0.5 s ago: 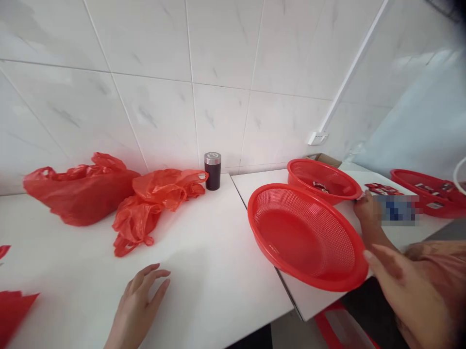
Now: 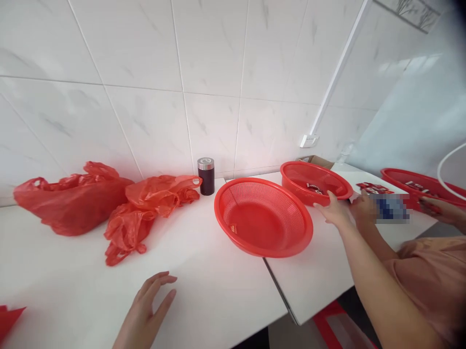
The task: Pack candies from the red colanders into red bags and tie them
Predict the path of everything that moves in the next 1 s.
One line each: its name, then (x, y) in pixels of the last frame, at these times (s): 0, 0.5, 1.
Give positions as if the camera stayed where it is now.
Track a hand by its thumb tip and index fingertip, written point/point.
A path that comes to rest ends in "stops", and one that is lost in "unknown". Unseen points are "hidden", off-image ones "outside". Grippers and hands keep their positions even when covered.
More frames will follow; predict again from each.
left hand: (173, 290)/(175, 282) (211, 241)/(206, 232) (241, 231)/(239, 230)

